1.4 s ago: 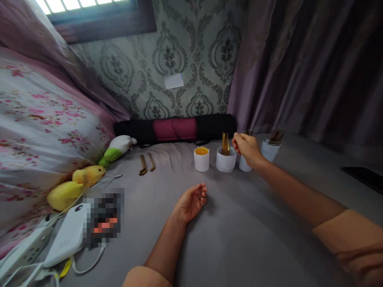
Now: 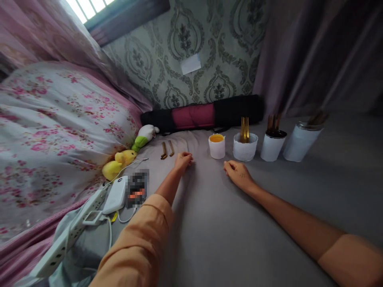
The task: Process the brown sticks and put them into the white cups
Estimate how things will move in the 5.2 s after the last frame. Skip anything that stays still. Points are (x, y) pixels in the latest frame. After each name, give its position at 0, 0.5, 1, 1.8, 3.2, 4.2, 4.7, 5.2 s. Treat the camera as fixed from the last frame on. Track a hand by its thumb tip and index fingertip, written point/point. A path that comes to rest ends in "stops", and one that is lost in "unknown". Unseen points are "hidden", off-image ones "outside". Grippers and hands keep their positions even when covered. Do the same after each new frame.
left hand: (192, 156)/(192, 155) (172, 152)/(172, 151) stops

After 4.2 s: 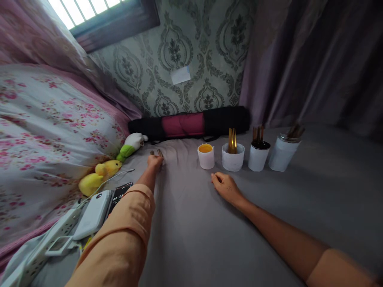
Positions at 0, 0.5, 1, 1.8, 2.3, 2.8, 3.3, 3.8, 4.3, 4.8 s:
thin golden-brown stick: hidden (166, 157) (171, 159) (180, 164) (185, 160) (195, 154) (211, 158) (215, 169) stops
right hand: (213, 175)/(215, 185) (213, 175)/(215, 185) (212, 175)/(214, 185) (212, 175)/(213, 184) (212, 174)/(212, 182) (213, 173)/(210, 178) (213, 172)/(209, 170) stops

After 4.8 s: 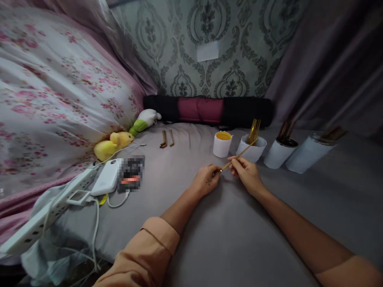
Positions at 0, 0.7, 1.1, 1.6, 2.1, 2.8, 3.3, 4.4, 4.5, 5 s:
thin golden-brown stick: (235, 158) (240, 156) (240, 156) (238, 155) (237, 157) (241, 157) (242, 155) (285, 113) (285, 115) (275, 124)
right hand: (233, 159)/(228, 160) (236, 158)/(232, 159) (235, 159)/(233, 161) (234, 159)/(231, 158) (241, 149)/(238, 150) (259, 135)/(255, 138) (264, 135)/(260, 138) (330, 86)/(318, 91) (330, 84)/(317, 88) (297, 97)/(290, 101)

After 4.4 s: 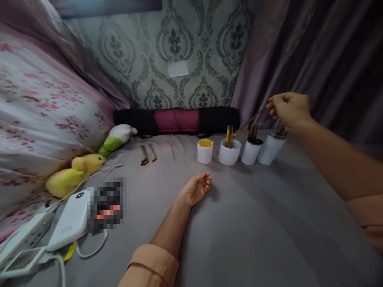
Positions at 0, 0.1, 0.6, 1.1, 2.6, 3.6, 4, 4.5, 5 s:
thin golden-brown stick: (251, 119) (251, 121) (245, 128) (239, 135) (235, 137) (234, 137) (235, 137) (235, 137) hidden
right hand: (275, 98)/(268, 101) (275, 97)/(268, 100) (256, 106)/(251, 109) (243, 117)/(240, 121) (237, 128)/(236, 132) (236, 130)/(234, 132) (237, 124)/(236, 128) (243, 114)/(239, 122) (238, 132)/(234, 141)

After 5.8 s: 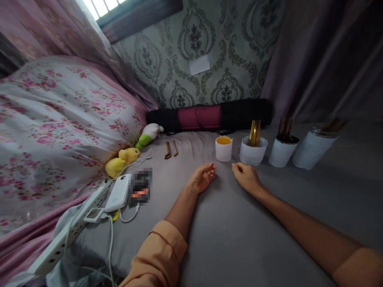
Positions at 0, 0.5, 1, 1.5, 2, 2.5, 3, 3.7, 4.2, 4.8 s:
thin golden-brown stick: hidden hidden hidden hidden hidden hidden hidden hidden (179, 148) (190, 150)
left hand: (212, 165)/(213, 165) (191, 156)/(190, 155) (176, 153)/(176, 151) (177, 152)/(176, 150) (178, 154)/(176, 152) (177, 154)/(176, 153) (177, 154)/(176, 152) (176, 152)/(176, 151) (185, 148)/(183, 148) (195, 155)/(196, 154)

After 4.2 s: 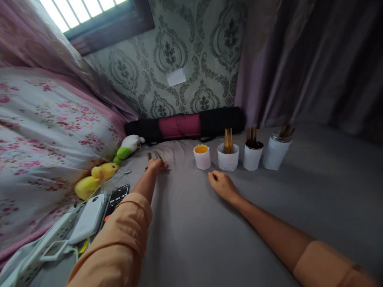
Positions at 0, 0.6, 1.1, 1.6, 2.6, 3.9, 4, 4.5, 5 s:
thin golden-brown stick: (160, 159) (169, 161) (177, 167) (182, 173) (190, 160) (210, 171) (210, 170) (213, 168) (214, 169)
left hand: (165, 158)/(164, 159) (175, 166)/(175, 164) (185, 172)/(186, 170) (193, 178)/(195, 176) (198, 184)/(203, 180) (200, 190)/(206, 187) (200, 190)/(206, 187) (200, 190)/(206, 187) (206, 190)/(206, 186)
right hand: (211, 174)/(213, 182) (211, 174)/(213, 182) (210, 174)/(212, 183) (209, 174)/(211, 183) (208, 178)/(206, 180) (206, 175)/(204, 173) stops

